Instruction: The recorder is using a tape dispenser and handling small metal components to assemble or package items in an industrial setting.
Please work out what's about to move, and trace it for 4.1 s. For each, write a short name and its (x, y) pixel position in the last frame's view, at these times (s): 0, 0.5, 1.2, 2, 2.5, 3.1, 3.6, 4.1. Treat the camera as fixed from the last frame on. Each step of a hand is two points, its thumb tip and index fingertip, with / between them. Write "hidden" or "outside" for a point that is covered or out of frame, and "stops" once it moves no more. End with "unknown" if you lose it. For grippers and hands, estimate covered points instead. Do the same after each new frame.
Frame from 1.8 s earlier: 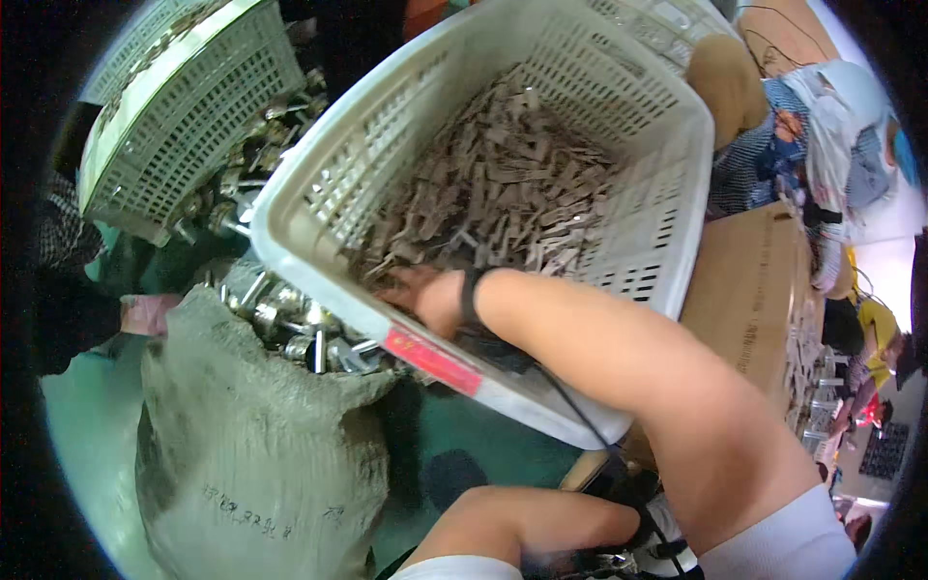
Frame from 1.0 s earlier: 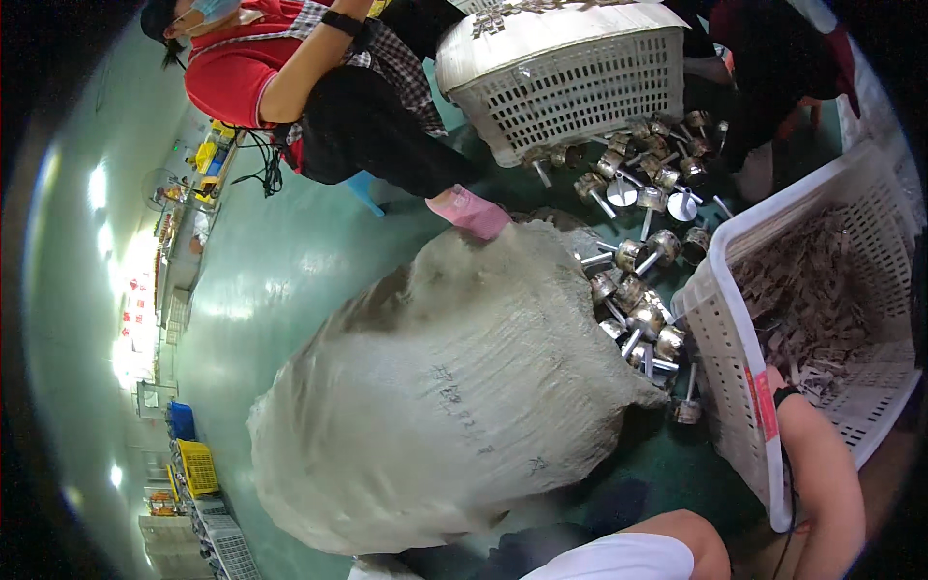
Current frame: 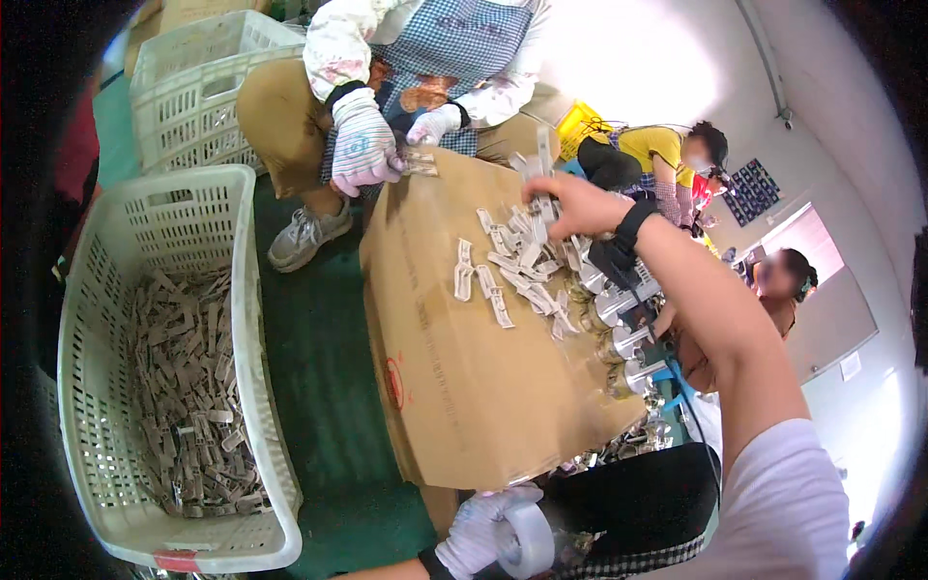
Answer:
roll of clear tape: (525, 539) (525, 538) (539, 524) (562, 509) (568, 508) (542, 524) (518, 537) (500, 530)
handful of flat metal parts: hidden hidden hidden hidden (257, 472) (202, 475) (535, 222) (573, 265)
left hand: (528, 528)/(537, 507) (525, 510)/(528, 498) (537, 506)/(551, 478) (556, 486)/(566, 470) (554, 489)/(564, 471) (538, 516)/(549, 501) (519, 505)/(525, 498) (504, 519)/(510, 498)
right hand: (552, 237)/(529, 205) (469, 281)/(455, 254) (430, 329)/(413, 313) (264, 458)/(223, 408) (285, 480)/(241, 461) (209, 488)/(204, 468) (520, 252)/(503, 216) (582, 270)/(592, 243)

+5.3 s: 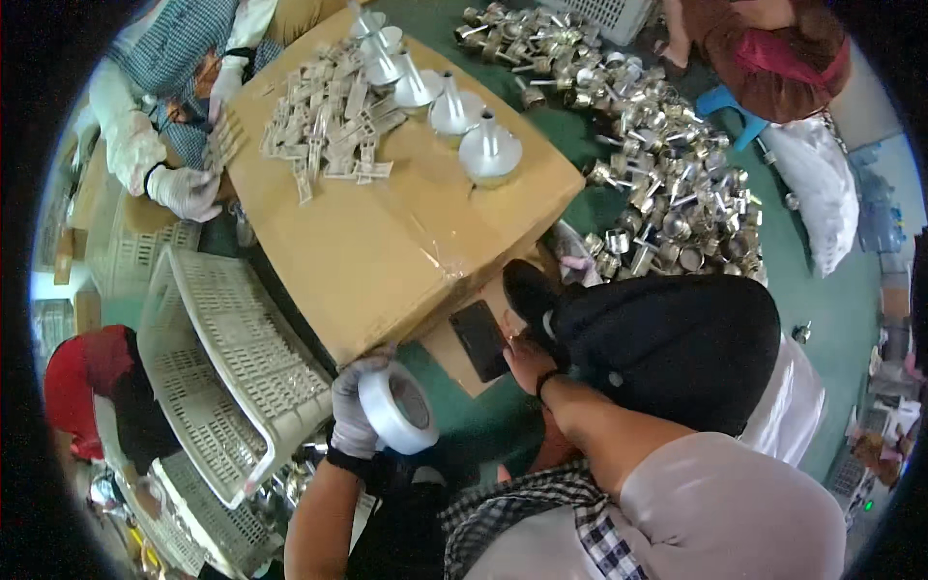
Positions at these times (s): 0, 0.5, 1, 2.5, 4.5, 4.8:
roll of clear tape: (397, 407) (403, 408) (395, 381) (415, 384) stops
serrated metal tape dispenser: hidden hidden hidden (442, 275) (411, 288) (402, 284)
left hand: (383, 385)/(389, 374) (369, 378)/(381, 367) (377, 359)/(380, 343) (388, 358)/(394, 346) (394, 358)/(394, 345) (395, 356)/(395, 343)
right hand: (511, 361)/(510, 354) (498, 362)/(506, 355) (475, 381)/(466, 372) (422, 154)/(394, 242) (382, 288)/(392, 269) (383, 321)/(404, 255)

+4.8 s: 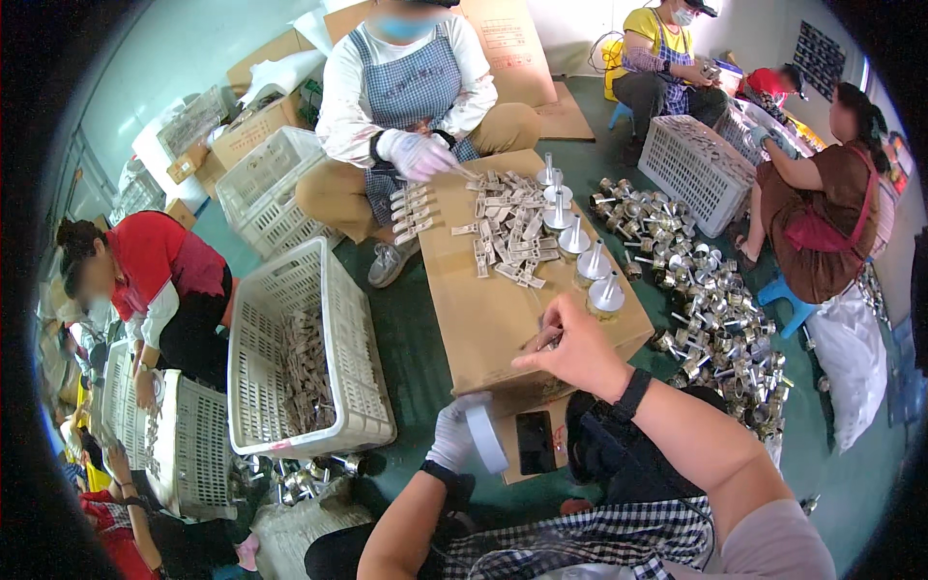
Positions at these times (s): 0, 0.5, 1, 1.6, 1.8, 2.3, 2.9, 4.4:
serrated metal tape dispenser: (542, 345) (540, 352) (539, 346) (530, 380) (532, 380) (533, 377) stops
right hand: (521, 361)/(550, 330) (553, 338)/(548, 317) (542, 361)/(544, 324) (551, 384)/(544, 367) stops

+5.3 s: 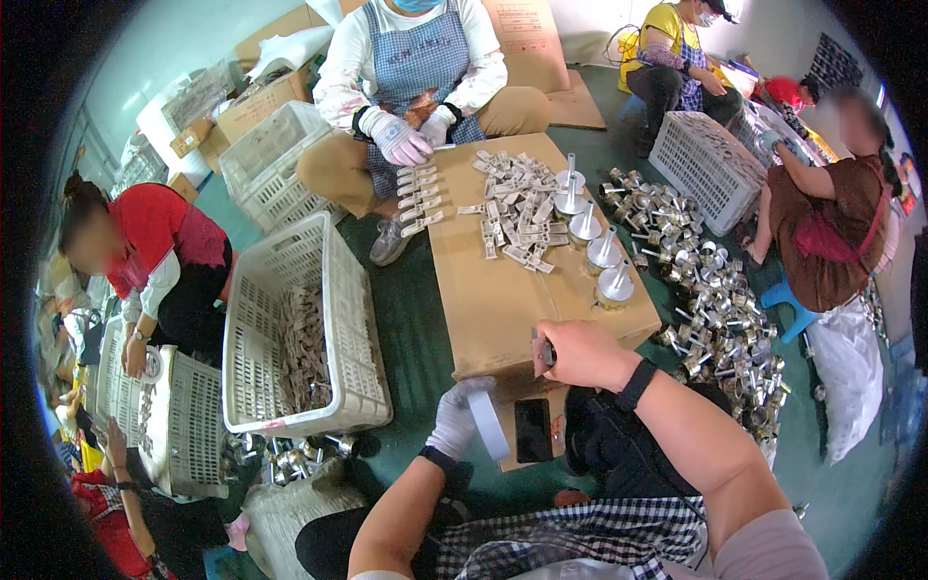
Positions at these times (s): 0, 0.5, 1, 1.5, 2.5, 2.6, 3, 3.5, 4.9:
serrated metal tape dispenser: (544, 352) (546, 351) (547, 350) (545, 349) (514, 417) (513, 417) (511, 432) (539, 408) (645, 290)
left hand: (487, 400)/(487, 388) (482, 394)/(488, 388) (490, 400)/(491, 387) (490, 408)/(491, 388) (489, 391)/(492, 377) (486, 393)/(488, 377) (476, 388)/(495, 385) (486, 385)/(499, 388) (471, 385)/(487, 386)
right hand: (549, 373)/(549, 353) (553, 370)/(553, 355) (553, 371)/(553, 355) (553, 368)/(552, 354) (487, 456)/(512, 426) (486, 456)/(511, 425) (482, 472)/(513, 436) (508, 450)/(539, 418) (623, 323)/(644, 298)

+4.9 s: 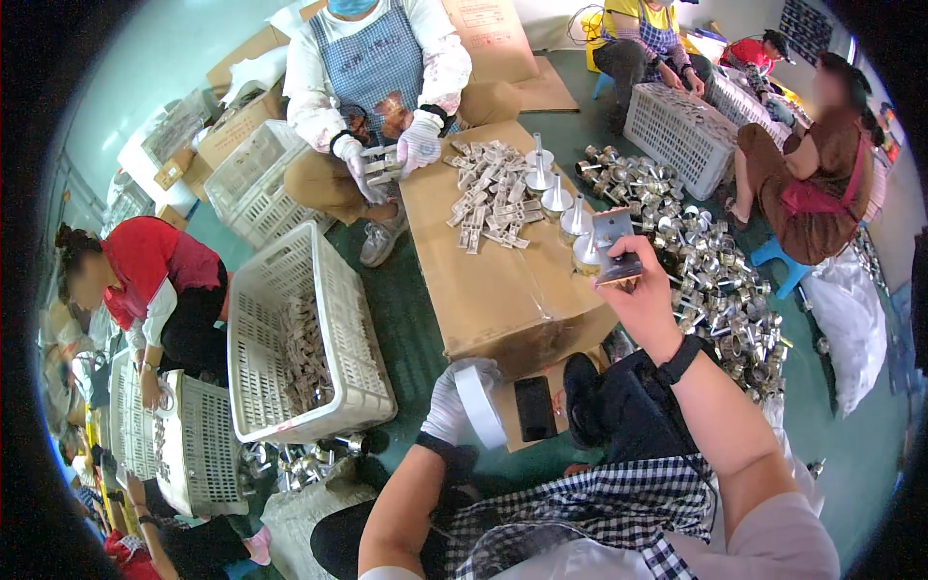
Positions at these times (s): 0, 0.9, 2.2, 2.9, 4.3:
roll of clear tape: (480, 405) (473, 394) (484, 386) (473, 390) (493, 413)
serrated metal tape dispenser: (616, 252) (610, 258) (521, 356) (500, 393) (522, 427)
left hand: (465, 368)/(481, 368) (458, 360)/(475, 358) (481, 360)/(480, 349) (467, 365)/(479, 361) (486, 377)/(495, 374)
right hand: (599, 287)/(616, 259) (601, 291)/(610, 266) (501, 395)/(506, 364) (481, 428)/(498, 395) (506, 463)/(524, 437)

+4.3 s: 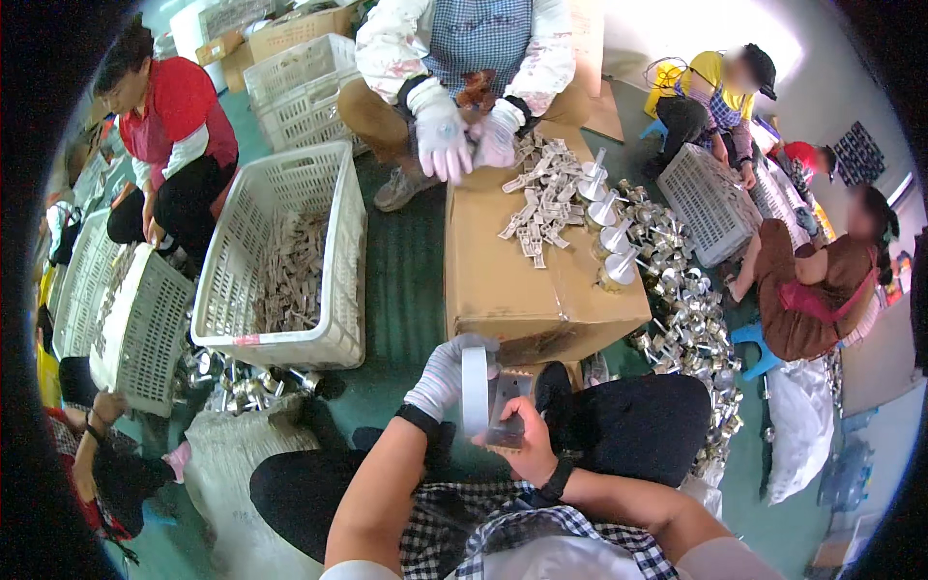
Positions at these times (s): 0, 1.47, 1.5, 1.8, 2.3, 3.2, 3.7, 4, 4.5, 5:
roll of clear tape: (476, 390) (498, 395) (499, 394) (498, 395) (495, 414) (440, 288) (462, 262) (472, 259) (474, 260) (480, 258)
serrated metal tape dispenser: (508, 412) (508, 334) (510, 332) (514, 324) (515, 342) (560, 280) (439, 381) (416, 395) (430, 380) (439, 367)
left hand: (480, 352)/(489, 352) (500, 374)/(506, 357) (499, 372)/(504, 355) (499, 370)/(498, 358) (499, 394)/(504, 378) (433, 234)/(446, 233) (452, 222)/(458, 214) (458, 215)/(465, 207) (471, 225)/(467, 213) (465, 218)/(471, 210)
right hand: (480, 444)/(507, 422) (486, 334)/(498, 336) (484, 334)/(497, 336) (490, 326)/(503, 333) (501, 360)/(517, 363) (535, 307)/(551, 287) (435, 418)/(412, 372) (416, 426)/(389, 381) (423, 416)/(402, 371) (430, 404)/(411, 355)

